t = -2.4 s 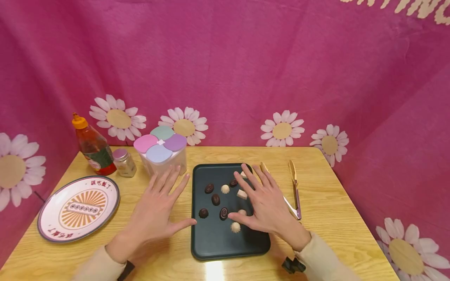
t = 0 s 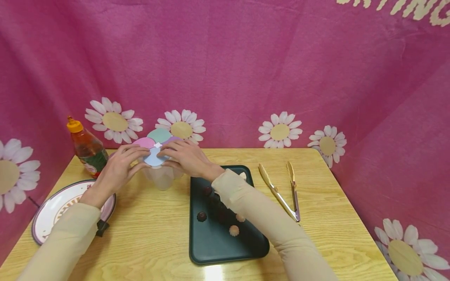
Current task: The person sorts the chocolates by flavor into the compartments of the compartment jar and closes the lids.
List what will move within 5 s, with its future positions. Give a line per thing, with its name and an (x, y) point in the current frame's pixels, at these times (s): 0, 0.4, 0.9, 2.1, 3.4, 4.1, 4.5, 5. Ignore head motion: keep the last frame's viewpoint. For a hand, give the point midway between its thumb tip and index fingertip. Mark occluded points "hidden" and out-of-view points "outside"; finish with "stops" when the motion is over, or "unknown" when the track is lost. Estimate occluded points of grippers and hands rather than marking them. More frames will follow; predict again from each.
light blue flip lid of the compartment jar: (155, 158) (155, 158) (154, 155) (156, 142) stops
left hand: (155, 160) (154, 159) (154, 157) (152, 143) stops
right hand: (167, 160) (166, 160) (165, 156) (170, 142) (230, 166) (279, 184) (291, 192) (288, 199)

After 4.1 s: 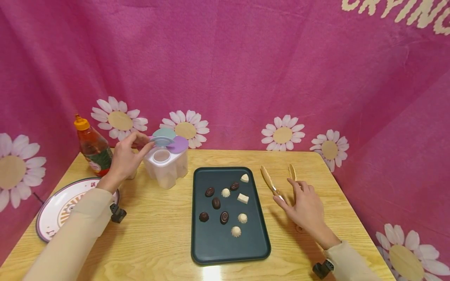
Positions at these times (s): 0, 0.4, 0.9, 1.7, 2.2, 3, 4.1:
metal tongs with yellow tips: (283, 184) (283, 184) (286, 190) (287, 189) (292, 188) (281, 201) (269, 210)
right hand: (282, 186) (293, 195) (290, 202) (294, 196) (301, 194) (293, 204) (283, 212)

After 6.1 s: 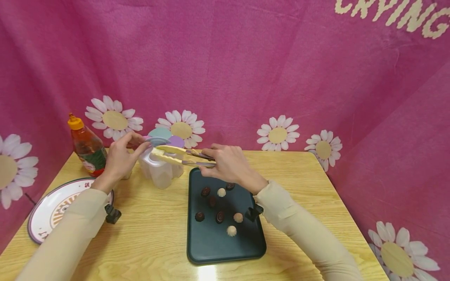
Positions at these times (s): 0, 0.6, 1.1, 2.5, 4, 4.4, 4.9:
metal tongs with yellow tips: (186, 157) (198, 161) (233, 170) (263, 183) (203, 163) (190, 154) (185, 153)
triangular white chocolate: hidden hidden hidden (240, 178) (175, 160) (163, 153) hidden
right hand: (205, 160) (217, 164) (248, 173) (274, 188) (223, 166) (209, 156) (204, 155)

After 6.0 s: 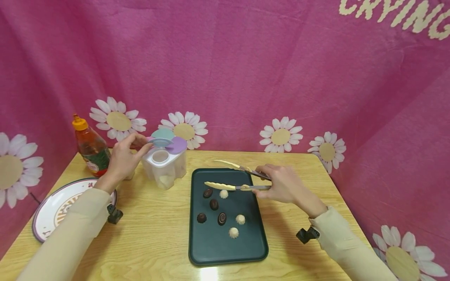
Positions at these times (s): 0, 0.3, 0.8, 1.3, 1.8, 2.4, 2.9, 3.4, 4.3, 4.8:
metal tongs with yellow tips: (240, 177) (254, 191) (253, 200) (251, 200) (251, 196) (237, 175) (240, 179) (260, 193) (265, 196) (257, 187)
round ridged white chocolate: (224, 194) (224, 194) (224, 194) (222, 196) (222, 190) (238, 190) (238, 190) (238, 190) (243, 190) (233, 180)
right hand: (256, 181) (267, 193) (266, 203) (263, 203) (264, 199) (253, 179) (255, 182) (274, 197) (278, 201) (272, 193)

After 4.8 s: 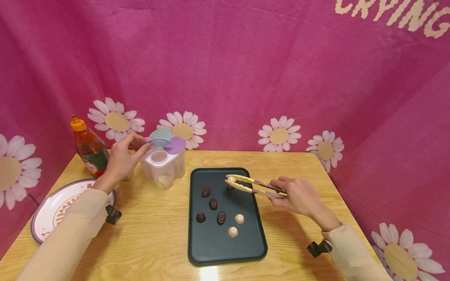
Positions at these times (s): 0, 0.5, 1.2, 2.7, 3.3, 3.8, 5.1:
metal tongs with yellow tips: (256, 187) (227, 174) (189, 155) (242, 174) (267, 202) (271, 220) (267, 215)
round ridged white chocolate: (231, 180) (199, 168) (162, 151) hidden hidden hidden hidden
round ridged white chocolate: (239, 219) (239, 219) (239, 219) (239, 219) (239, 219) (239, 219) (235, 209)
right hand: (270, 192) (243, 176) (208, 158) (258, 178) (284, 206) (287, 222) (281, 219)

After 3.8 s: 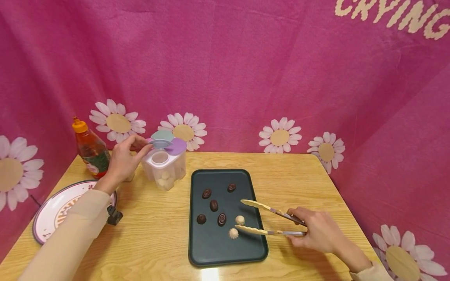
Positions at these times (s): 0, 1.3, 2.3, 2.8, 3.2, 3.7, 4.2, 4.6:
metal tongs with yellow tips: (272, 221) (267, 216) (233, 182) (207, 160) (194, 155) (191, 156) (208, 165) (236, 179)
round ridged white chocolate: (240, 220) (236, 210) (199, 179) (176, 156) (164, 153) hidden hidden hidden
right hand: (287, 223) (282, 220) (249, 184) (225, 163) (211, 157) (208, 158) (227, 167) (253, 183)

